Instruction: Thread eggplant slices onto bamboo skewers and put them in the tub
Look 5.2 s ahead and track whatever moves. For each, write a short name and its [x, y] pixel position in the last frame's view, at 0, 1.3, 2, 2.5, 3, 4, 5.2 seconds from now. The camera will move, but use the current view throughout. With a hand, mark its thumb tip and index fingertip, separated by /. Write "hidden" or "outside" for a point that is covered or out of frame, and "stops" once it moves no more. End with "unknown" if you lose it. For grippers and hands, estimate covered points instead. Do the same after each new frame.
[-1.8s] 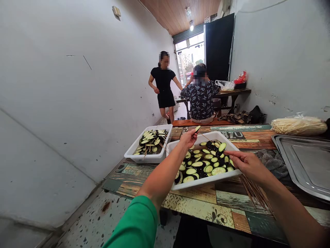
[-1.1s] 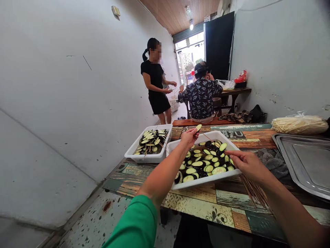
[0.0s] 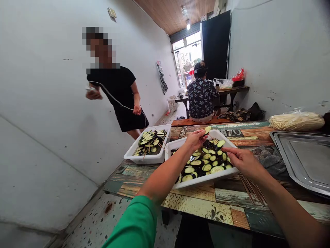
bamboo skewer: [218, 143] [214, 141] [218, 140] [223, 139] [224, 140] [212, 142] [212, 142]
oval eggplant slice: [207, 130] [199, 126] [208, 130] [221, 135] [221, 137] [215, 143] [214, 143]
left hand: [205, 131]/[204, 131] [198, 129]/[197, 128] [208, 132]/[206, 132] [202, 140]/[202, 139] [203, 156]/[206, 154] [194, 130]/[195, 130] [196, 131]/[196, 129]

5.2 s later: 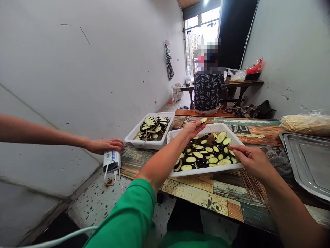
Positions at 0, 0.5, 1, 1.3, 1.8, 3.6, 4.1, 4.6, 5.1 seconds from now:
bamboo skewer: [219, 135] [220, 135] [221, 136] [227, 136] [229, 134] [227, 134] [220, 136] stops
small eggplant slice: [226, 141] [228, 141] [228, 141] [231, 139] [232, 138] [231, 138] [227, 140] stops
oval eggplant slice: [221, 137] [223, 137] [223, 136] [227, 134] [227, 133] [226, 133] [222, 136] stops
oval eggplant slice: [204, 120] [206, 121] [208, 122] [223, 130] [223, 128] [221, 128] [216, 132] stops
left hand: [201, 122]/[202, 120] [204, 123]/[205, 120] [208, 124]/[208, 122] [220, 129]/[221, 129] [208, 148]/[211, 147] [210, 131]/[210, 131] [202, 122]/[204, 120] stops
right hand: [234, 151]/[227, 150] [234, 151]/[227, 149] [234, 150]/[227, 148] [235, 149]/[228, 146] [236, 148]/[229, 145] [236, 148]/[233, 146] [233, 150]/[228, 148] stops

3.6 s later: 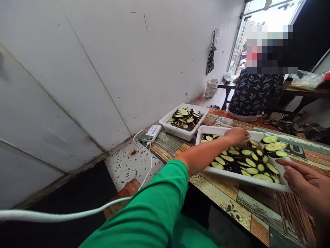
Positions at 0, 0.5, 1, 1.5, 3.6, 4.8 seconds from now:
bamboo skewer: [276, 147] [266, 147] [266, 147] [268, 147] [281, 144] [277, 145]
oval eggplant slice: [275, 146] [269, 148] [268, 148] [269, 148] [281, 144] [277, 145]
oval eggplant slice: [270, 139] [262, 141] [262, 141] [262, 141] [276, 137] [272, 137]
oval eggplant slice: hidden [248, 123] [247, 122] [249, 122] [274, 131] [269, 131]
left hand: [249, 138]/[249, 139] [243, 126]/[246, 124] [242, 124]/[244, 123] [243, 124]/[247, 124] [245, 144]/[243, 146] [261, 141]/[261, 140]
right hand: [286, 168]/[280, 164] [282, 168]/[272, 164] [283, 168]/[271, 164] [283, 169]/[270, 164] [289, 164]/[278, 159] [285, 165]/[277, 160]

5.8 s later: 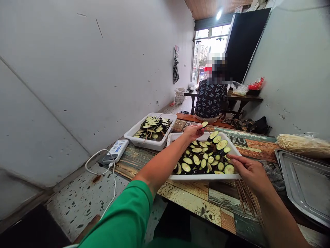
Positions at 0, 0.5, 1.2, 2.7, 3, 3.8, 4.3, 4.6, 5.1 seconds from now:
bamboo skewer: [221, 143] [221, 143] [221, 143] [223, 144] [230, 138] [222, 139] [170, 120] [152, 121] hidden
small eggplant slice: [227, 149] [227, 150] [227, 150] [228, 149] [235, 145] [223, 141] [169, 119] hidden hidden
oval eggplant slice: [222, 145] [222, 145] [222, 145] [223, 144] [231, 140] [219, 136] [165, 119] hidden hidden
oval eggplant slice: [217, 139] [217, 139] [218, 140] [220, 139] [228, 134] [216, 133] [161, 118] hidden hidden
oval eggplant slice: [213, 135] [214, 135] [214, 135] [217, 134] [226, 130] [212, 130] hidden hidden hidden
oval eggplant slice: [204, 125] [204, 124] [206, 125] [214, 130] [222, 125] [209, 127] hidden hidden hidden
left hand: [202, 125]/[202, 125] [204, 124]/[201, 125] [206, 125]/[203, 125] [214, 130]/[212, 130] [208, 131]/[209, 131] [217, 135]/[215, 139] unknown
right hand: [231, 160]/[226, 157] [232, 160]/[227, 157] [232, 161]/[227, 158] [233, 160]/[226, 157] [237, 156]/[231, 152] [235, 157]/[230, 155] [181, 122]/[182, 127] [159, 123]/[162, 128] [256, 162]/[255, 162]

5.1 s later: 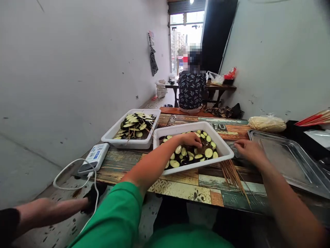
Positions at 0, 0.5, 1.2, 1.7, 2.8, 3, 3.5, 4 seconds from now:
bamboo skewer: hidden hidden [219, 111] [216, 114] [207, 125] [203, 129] stops
small eggplant slice: hidden hidden hidden hidden [196, 116] [189, 113] [190, 114] [192, 114]
right hand: [235, 143]/[234, 143] [227, 154]/[227, 158] [219, 133]/[214, 130] [219, 137]/[211, 135] [216, 141]/[210, 137] [214, 143]/[208, 139] stops

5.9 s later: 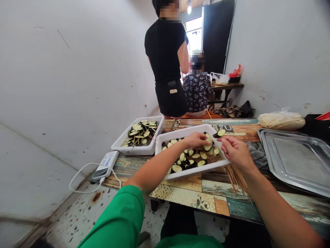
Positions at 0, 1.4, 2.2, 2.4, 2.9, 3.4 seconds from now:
bamboo skewer: [214, 125] [206, 136] stops
small eggplant slice: [221, 133] [214, 141] stops
oval eggplant slice: hidden [192, 122] [196, 124] [199, 125] [193, 122] [194, 122]
right hand: [220, 139]/[216, 140] [216, 148]/[214, 152] stops

